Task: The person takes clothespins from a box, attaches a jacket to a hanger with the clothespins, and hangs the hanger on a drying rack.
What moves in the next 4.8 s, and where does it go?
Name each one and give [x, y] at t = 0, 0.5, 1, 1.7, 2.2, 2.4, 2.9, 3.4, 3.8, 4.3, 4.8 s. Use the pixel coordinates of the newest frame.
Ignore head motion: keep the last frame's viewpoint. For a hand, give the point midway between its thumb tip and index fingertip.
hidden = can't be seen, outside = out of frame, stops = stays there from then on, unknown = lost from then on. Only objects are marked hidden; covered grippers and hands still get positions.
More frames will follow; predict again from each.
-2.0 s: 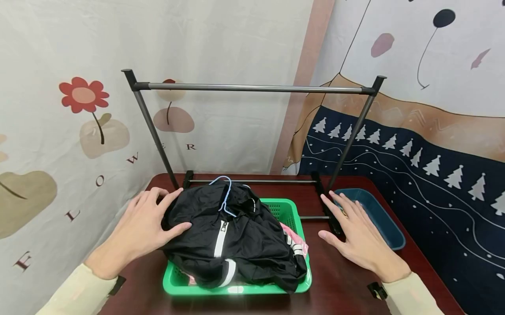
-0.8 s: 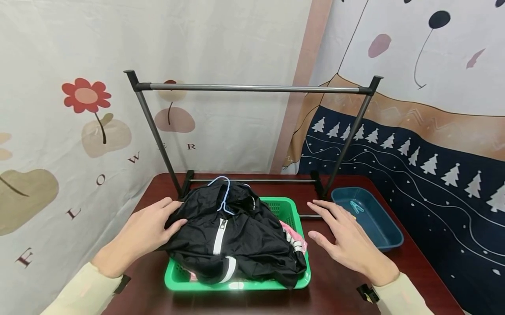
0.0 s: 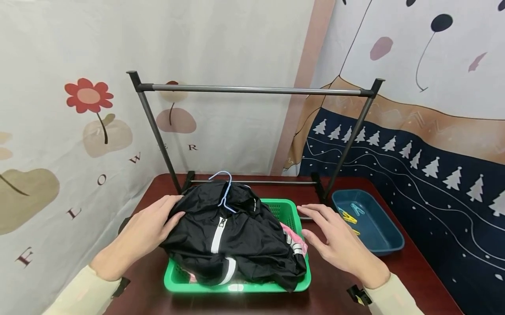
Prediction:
black jacket with white zipper: [232, 236] [232, 236] [231, 234] [231, 233] [234, 232] [234, 231] [236, 231] [241, 228] stops
light blue hanger: [226, 195] [226, 189] [222, 175] [227, 168] [236, 165] [237, 164] [238, 164] [247, 158] [253, 156] [257, 154] [253, 156]
left hand: [176, 208] [175, 204] [172, 200] [174, 194] [182, 189] [184, 187] [183, 185] [177, 187] [173, 187] [173, 184] [177, 187]
right hand: [293, 224] [287, 226] [282, 223] [277, 214] [281, 219] [284, 217] [288, 215] [294, 210] [298, 208] stops

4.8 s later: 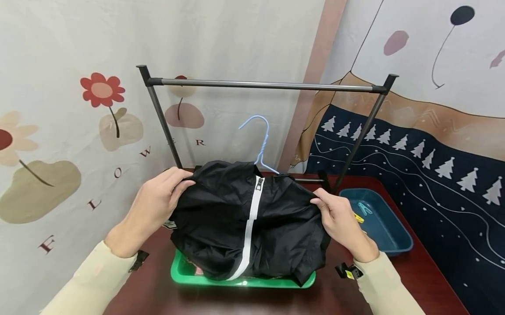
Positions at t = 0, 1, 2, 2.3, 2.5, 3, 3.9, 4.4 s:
light blue hanger: [261, 152] [257, 154] [251, 155] stops
left hand: [186, 181] [184, 185] [179, 186] stops
right hand: [304, 203] [301, 200] [317, 198] [325, 198] [329, 198] [338, 197] [347, 200] [348, 202]

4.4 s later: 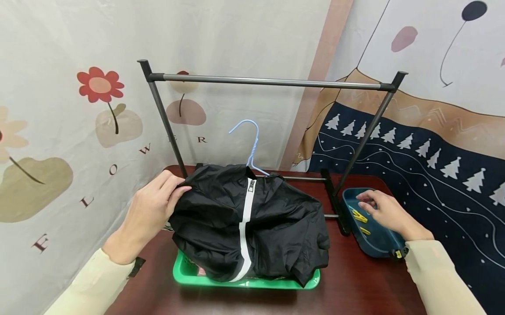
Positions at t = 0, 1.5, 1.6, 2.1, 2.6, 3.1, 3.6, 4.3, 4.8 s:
yellow clothespin: [360, 216] [360, 216] [360, 216] [359, 217] [361, 217] [363, 217] [367, 211] [370, 208] [370, 206]
right hand: [351, 202] [352, 217] [352, 217] [356, 218] [358, 218] [358, 218] [361, 212] [362, 207] [360, 203]

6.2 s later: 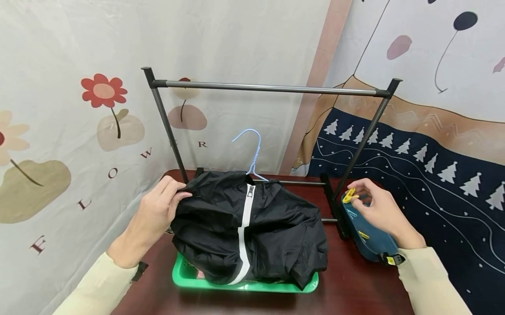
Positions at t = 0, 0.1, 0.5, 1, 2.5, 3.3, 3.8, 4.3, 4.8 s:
light blue hanger: [254, 162] [254, 162] [254, 162] [255, 162] [262, 148] [272, 140] [272, 139] [271, 151] [270, 154]
yellow clothespin: [349, 196] [347, 195] [338, 193] [326, 191] [281, 174] [242, 167] [228, 172] [215, 177] [212, 180]
left hand: [182, 193] [181, 193] [181, 191] [180, 192] [185, 179] [191, 182] [190, 183] [192, 185] [193, 187]
right hand: [344, 194] [343, 193] [332, 193] [321, 193] [276, 175] [238, 170] [223, 170] [208, 174] [204, 175]

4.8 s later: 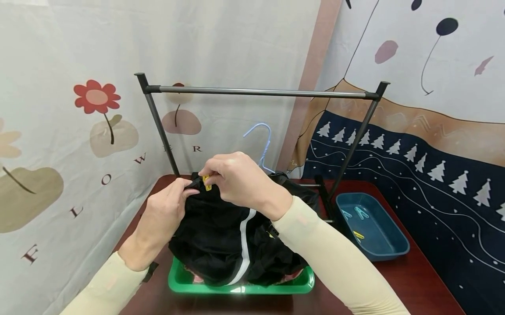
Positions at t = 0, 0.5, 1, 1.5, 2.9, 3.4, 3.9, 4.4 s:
light blue hanger: [264, 156] [265, 161] [264, 161] [263, 162] [258, 159] [256, 160] [254, 160] [252, 159]
yellow clothespin: [207, 183] [206, 182] [206, 182] [204, 183] [199, 183] [198, 184] [196, 184] [193, 184]
right hand: [198, 178] [192, 178] [194, 179] [203, 180] [257, 187] [275, 186] [291, 187] [304, 187]

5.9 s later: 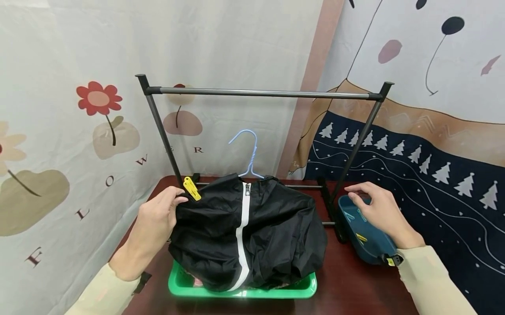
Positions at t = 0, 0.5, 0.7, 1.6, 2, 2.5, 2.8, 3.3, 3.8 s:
right hand: [342, 193] [349, 200] [350, 202] [347, 211] [344, 213] stops

